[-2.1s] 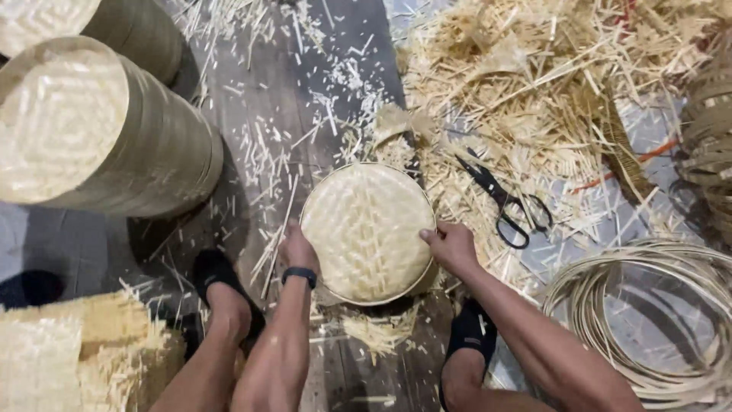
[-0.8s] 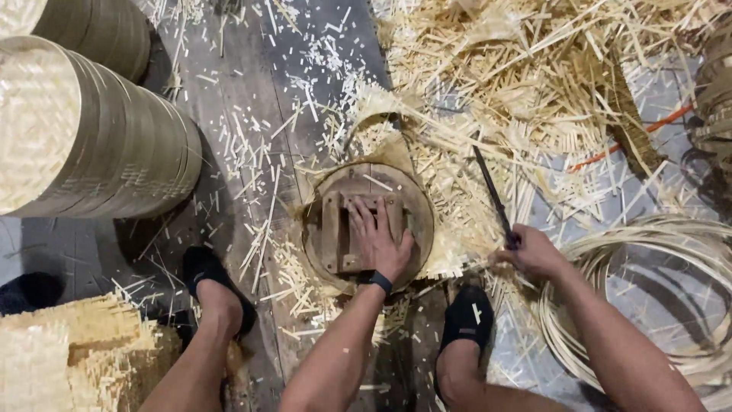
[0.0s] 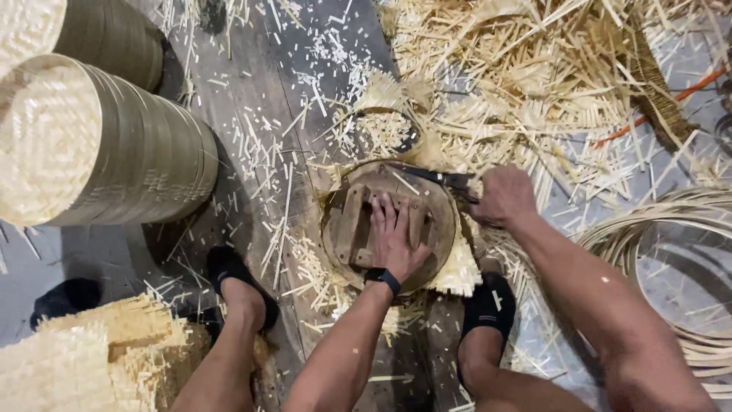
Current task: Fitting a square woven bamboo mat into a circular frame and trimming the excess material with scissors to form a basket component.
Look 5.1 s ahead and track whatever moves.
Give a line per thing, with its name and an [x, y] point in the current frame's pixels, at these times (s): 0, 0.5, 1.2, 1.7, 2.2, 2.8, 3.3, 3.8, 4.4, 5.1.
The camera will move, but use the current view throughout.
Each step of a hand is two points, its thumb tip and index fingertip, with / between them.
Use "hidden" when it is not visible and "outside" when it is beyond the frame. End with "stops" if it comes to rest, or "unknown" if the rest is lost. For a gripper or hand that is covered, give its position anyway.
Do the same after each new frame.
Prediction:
black scissors: [448, 181] [466, 199] [460, 188] [445, 185] [429, 178] [427, 177] [425, 179] [434, 181] [436, 172] [416, 179]
left hand: [427, 248]/[405, 198] [419, 260]/[412, 209] [404, 272]/[416, 225] [427, 241]/[383, 210] [415, 268]/[397, 218] [389, 282]/[399, 235] [419, 241]/[380, 195] [410, 268]/[405, 211] [422, 255]/[385, 217] [424, 274]/[399, 223]
right hand: [482, 199]/[496, 197] [486, 223]/[506, 229] [488, 210]/[510, 204] [472, 202]/[499, 201] [469, 194]/[481, 190] [467, 185]/[482, 182] [465, 193]/[478, 186] [458, 199]/[483, 185] [490, 191]/[509, 191] [471, 181]/[482, 171]

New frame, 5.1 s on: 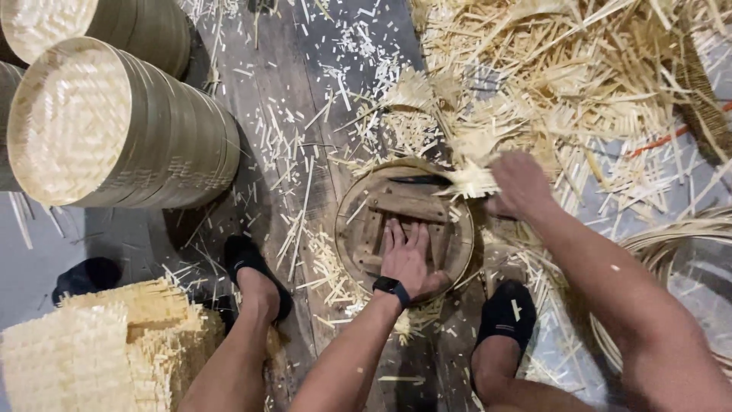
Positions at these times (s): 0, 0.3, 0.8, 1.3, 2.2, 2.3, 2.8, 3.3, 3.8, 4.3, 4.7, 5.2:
black scissors: [440, 181] [480, 175] [459, 182] [454, 177] [584, 171] stops
round wooden mold: [404, 230] [401, 232] [398, 239] [398, 240] [404, 254] [404, 254] [399, 246] [406, 235] [393, 239] [456, 242] [464, 261] [333, 257]
round woven bamboo tray: [400, 161] [399, 163] [396, 172] [384, 174] [458, 220] [456, 217] [400, 179] [400, 165] [387, 165] [419, 199] [313, 194] [381, 217]
left hand: [443, 277]/[420, 224] [416, 291]/[421, 238] [392, 301]/[416, 255] [392, 281]/[412, 266] [435, 183]/[421, 185] [436, 187]/[421, 186] [352, 204]/[339, 213] [353, 277]/[355, 275] [358, 287]/[355, 282] [378, 245]/[368, 219] [218, 204]/[236, 228] [326, 185]/[308, 181]
right hand: [496, 186]/[508, 176] [535, 184]/[535, 185] [522, 188]/[527, 190] [491, 195]/[504, 186] [459, 245]/[467, 248] [458, 241]/[464, 246] [458, 270]/[463, 270] [470, 263]/[472, 269] [456, 252]/[478, 236] [502, 207]/[467, 196] [505, 245]/[471, 234] [482, 289]/[479, 293]

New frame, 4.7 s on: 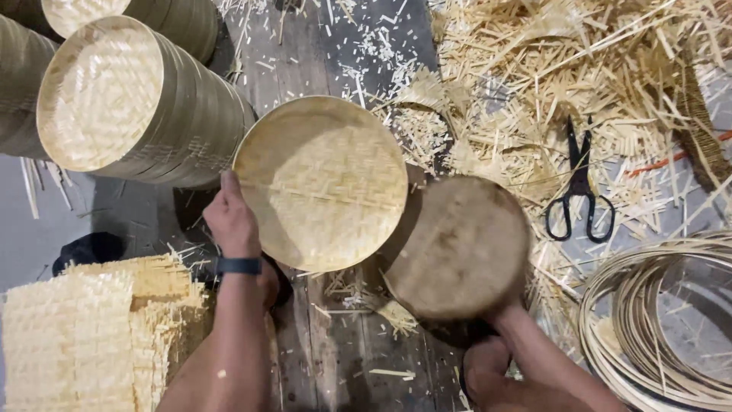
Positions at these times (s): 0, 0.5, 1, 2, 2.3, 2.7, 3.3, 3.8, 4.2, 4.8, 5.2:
round wooden mold: [457, 247] [338, 231] stops
round woven bamboo tray: [319, 183] [379, 210] [360, 145] [43, 116] stops
square woven bamboo mat: [66, 343] [66, 343] [66, 343] [66, 343] [52, 385] [47, 378] [36, 384] [35, 373] outside [369, 214] [347, 217]
left hand: [229, 182]/[242, 207] [333, 174]/[316, 169] [330, 217]/[333, 208] [151, 197]/[96, 163] [183, 348]/[114, 343] [159, 370]/[115, 357] [139, 326]/[107, 339] [121, 357]/[96, 342] outside [345, 237]/[326, 238] [322, 229]/[317, 229]
right hand: [496, 247]/[465, 235] [470, 289]/[468, 294] [476, 283]/[484, 292] [473, 282]/[484, 287] [446, 266]/[453, 285] [429, 270]/[426, 276] [447, 267]/[443, 271] [446, 267]/[442, 270] [445, 261]/[440, 267] [444, 220]/[451, 216] [375, 253]/[376, 217]

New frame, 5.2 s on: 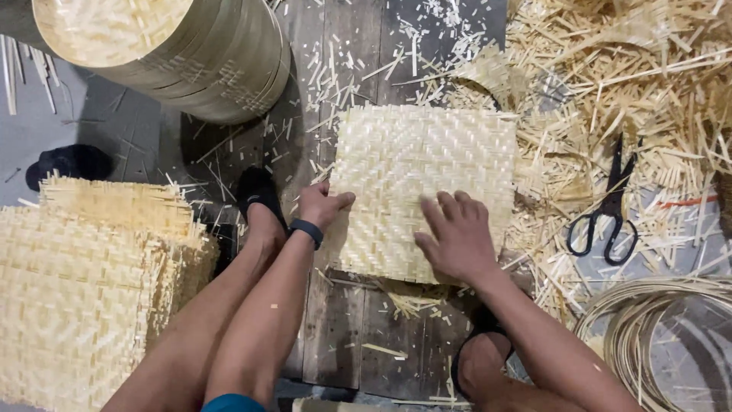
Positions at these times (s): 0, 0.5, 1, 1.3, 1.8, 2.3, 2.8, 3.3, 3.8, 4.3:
square woven bamboo mat: [421, 192] [446, 184] [424, 187] [415, 180] [421, 182] [430, 186] stops
single bamboo hoop: hidden hidden hidden hidden hidden hidden hidden outside outside [497, 130]
small bunch of bamboo hoops: hidden hidden hidden outside outside outside outside [645, 234] stops
left hand: [352, 197]/[344, 196] [421, 250]/[424, 246] [349, 194]/[328, 205] [344, 188]/[329, 191] [344, 187]/[311, 169] [333, 168]/[302, 156] [337, 165]/[315, 154] [342, 169]/[324, 158] [406, 141]/[396, 127] [363, 107]/[385, 111]
right hand: [417, 234]/[425, 198] [421, 248]/[423, 210] [485, 232]/[500, 201] outside outside unknown

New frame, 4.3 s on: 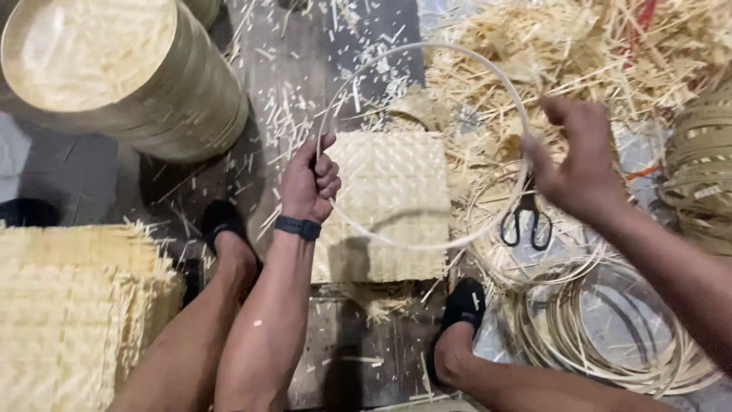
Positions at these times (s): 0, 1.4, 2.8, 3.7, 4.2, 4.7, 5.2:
square woven bamboo mat: [380, 206] [380, 206] [380, 206] [380, 206] [380, 206] [380, 206] [388, 192]
single bamboo hoop: [423, 147] [445, 277] [383, 173] [369, 195] [373, 198] [373, 200] [388, 200]
left hand: [312, 138]/[331, 140] [340, 158]/[368, 204] [277, 153]/[291, 163] [303, 200]/[297, 192] [306, 204]/[299, 199] [308, 208]/[303, 202] [375, 137]/[374, 132]
right hand: [522, 141]/[532, 117] [367, 203]/[401, 185] [482, 144]/[459, 153] [432, 183]/[435, 175] [435, 186]/[441, 182] [436, 191]/[441, 185] [349, 269]/[349, 230]

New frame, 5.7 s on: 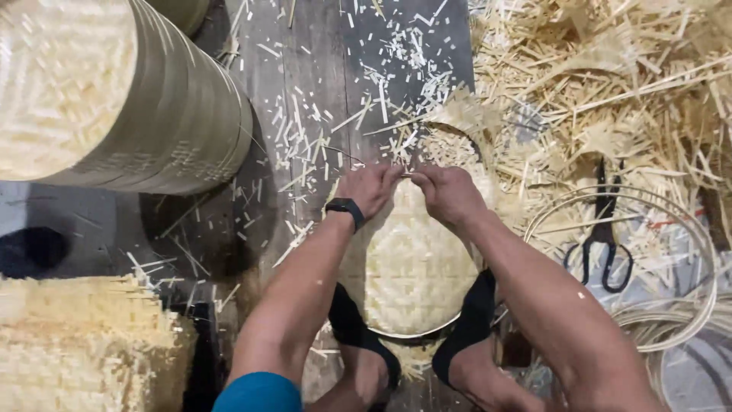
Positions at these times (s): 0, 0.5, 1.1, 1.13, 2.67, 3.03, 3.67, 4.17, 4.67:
black scissors: [602, 232] [602, 232] [602, 232] [602, 232] [602, 232] [602, 232] [602, 232] [596, 223] [576, 233]
square woven bamboo mat: [412, 254] [408, 250] [402, 248] [402, 243] [393, 239] [410, 232] [361, 193] [418, 171] [408, 182]
single bamboo hoop: [412, 255] [408, 250] [402, 249] [402, 244] [391, 240] [408, 235] [407, 249] [414, 249] [410, 258]
left hand: [399, 169]/[395, 175] [397, 162]/[391, 174] [352, 177]/[347, 194] [352, 178]/[348, 194] unknown
right hand: [415, 177]/[414, 169] [452, 178]/[454, 200] [453, 179]/[452, 199] [453, 179]/[452, 199] [454, 242]/[451, 258] [555, 231]/[509, 235] [525, 253]/[553, 238] [547, 235]/[571, 226] [528, 257]/[563, 248]

